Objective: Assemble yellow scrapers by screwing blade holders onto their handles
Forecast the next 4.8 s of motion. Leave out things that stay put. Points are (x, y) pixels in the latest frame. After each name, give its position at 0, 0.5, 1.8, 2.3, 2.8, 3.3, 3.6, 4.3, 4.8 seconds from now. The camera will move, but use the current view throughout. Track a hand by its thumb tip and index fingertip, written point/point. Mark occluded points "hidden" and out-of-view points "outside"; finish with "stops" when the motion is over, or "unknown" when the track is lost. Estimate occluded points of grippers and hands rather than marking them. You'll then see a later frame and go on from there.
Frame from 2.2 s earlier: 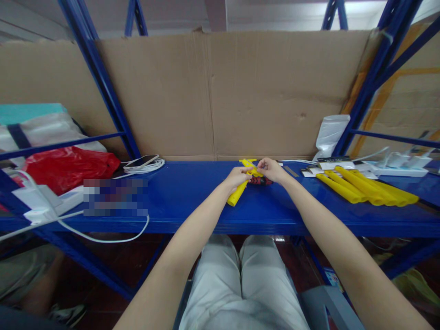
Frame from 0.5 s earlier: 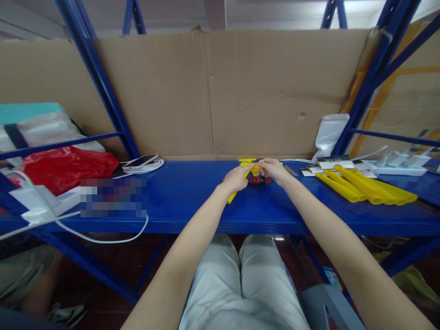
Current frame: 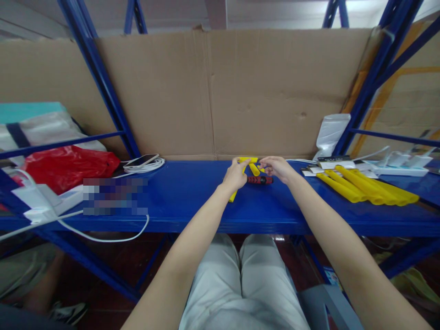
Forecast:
red and black screwdriver: (258, 180) (258, 180) (258, 180) (258, 180) (258, 180) (255, 179) (252, 171) (277, 154) (278, 153)
left hand: (242, 175)/(250, 160) (255, 170)/(251, 153) (254, 177)/(253, 163) (255, 179)/(255, 163) (256, 173)/(255, 159) (246, 171)/(239, 160) (242, 168)/(236, 158) (243, 175)/(242, 164) (247, 177)/(246, 166)
right hand: (262, 162)/(260, 163) (284, 173)/(279, 169) (263, 163)/(269, 160) (256, 165)/(263, 159) (256, 161)/(264, 161) (260, 185)/(267, 183) (260, 167)/(263, 169) (295, 137)/(296, 146) (298, 136)/(298, 146)

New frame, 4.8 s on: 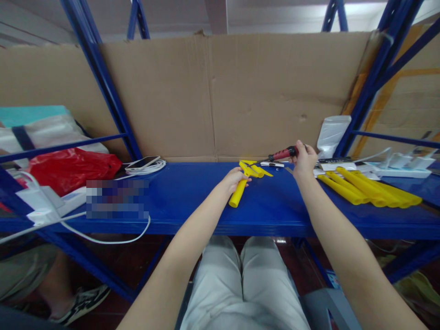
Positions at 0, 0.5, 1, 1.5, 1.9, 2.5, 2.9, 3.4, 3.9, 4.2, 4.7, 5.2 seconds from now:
red and black screwdriver: (279, 155) (279, 154) (276, 153) (269, 155) stops
right hand: (299, 138)/(299, 147) (299, 138)/(298, 147) (296, 139)/(293, 142) (286, 145)/(284, 144) (287, 141)/(285, 145) (289, 140)/(290, 149) (288, 140)/(285, 148) (288, 140)/(290, 151) (289, 140)/(283, 148) (287, 141)/(289, 150) (287, 140)/(284, 147) (287, 141)/(290, 152)

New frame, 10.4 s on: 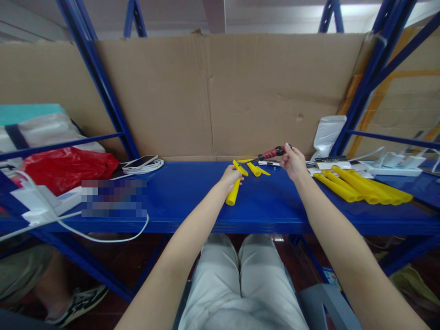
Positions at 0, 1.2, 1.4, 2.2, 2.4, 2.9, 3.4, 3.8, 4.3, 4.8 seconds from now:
red and black screwdriver: (269, 154) (276, 159) (274, 161) (259, 169) (258, 173) (256, 179) stops
left hand: (243, 174)/(241, 167) (243, 174)/(241, 166) (242, 175)/(240, 166) (241, 175)/(239, 165) (242, 175)/(239, 165) (243, 174)/(240, 166) (241, 174)/(241, 165) (244, 175)/(246, 166) (250, 179)/(257, 170) (249, 175)/(246, 167)
right hand: (285, 141)/(287, 151) (291, 140)/(296, 153) (285, 142)/(293, 154) (268, 158)/(273, 162) (265, 163)/(271, 169) (263, 172)/(267, 178) (265, 174)/(269, 180) (262, 167)/(262, 167) (254, 169)/(252, 167) (258, 167)/(257, 164)

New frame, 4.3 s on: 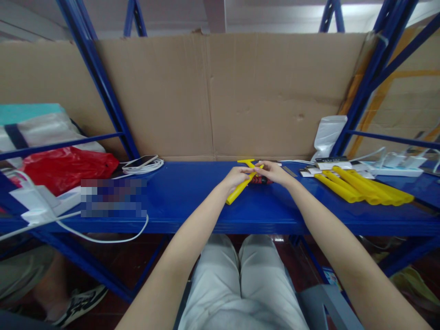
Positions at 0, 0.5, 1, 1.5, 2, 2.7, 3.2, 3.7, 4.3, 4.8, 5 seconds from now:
yellow scraper: (242, 185) (244, 185) (250, 184) (253, 183) (248, 180) (248, 180) (248, 180) (246, 178) (233, 170) (222, 167) (223, 166)
black and white packaging card: (269, 163) (269, 163) (269, 163) (269, 163) (269, 163) (269, 163) (268, 162) (263, 150) (258, 155) (253, 159) (250, 158)
left hand: (250, 179)/(257, 171) (249, 175)/(246, 167) (251, 174)/(248, 167) (254, 174)/(255, 173) (247, 171)/(245, 170) (247, 171)/(246, 170) (247, 171)/(245, 170) (245, 170)/(244, 169) (229, 163)/(229, 162) (217, 162)/(216, 161) (220, 162)/(220, 161)
right hand: (254, 169)/(253, 167) (258, 167)/(257, 164) (259, 165)/(258, 162) (261, 163)/(260, 159) (276, 167)/(277, 161) (269, 163)/(282, 158) (273, 163)/(280, 160) (270, 153)/(275, 144) (261, 156)/(269, 146) (260, 156)/(263, 151) (258, 157)/(261, 152)

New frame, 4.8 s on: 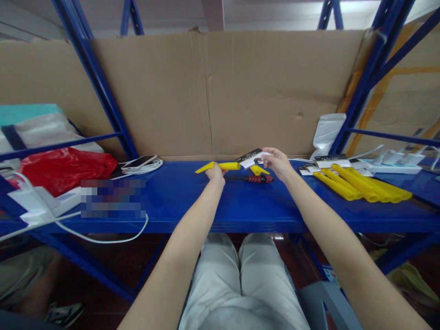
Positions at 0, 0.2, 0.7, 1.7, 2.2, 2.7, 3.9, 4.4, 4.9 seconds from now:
yellow scraper: (221, 166) (222, 165) (247, 169) (258, 181) (257, 182) (254, 182) (302, 161) (361, 171) (354, 176)
black and white packaging card: (252, 158) (249, 157) (243, 162) (248, 156) (244, 160) (240, 164) (284, 145) (346, 155) (340, 159)
left hand: (216, 162)/(215, 161) (220, 162)/(219, 160) (236, 155)/(242, 155) (228, 148)/(236, 156) (238, 161)/(237, 158) (234, 164)/(232, 161) stops
right hand: (259, 154)/(263, 150) (257, 156)/(260, 150) (252, 159)/(258, 158) (257, 157)/(263, 157) (257, 160)/(260, 159) (249, 164)/(256, 161) (289, 158)/(283, 156) (350, 169)/(345, 166) (340, 168)/(341, 167)

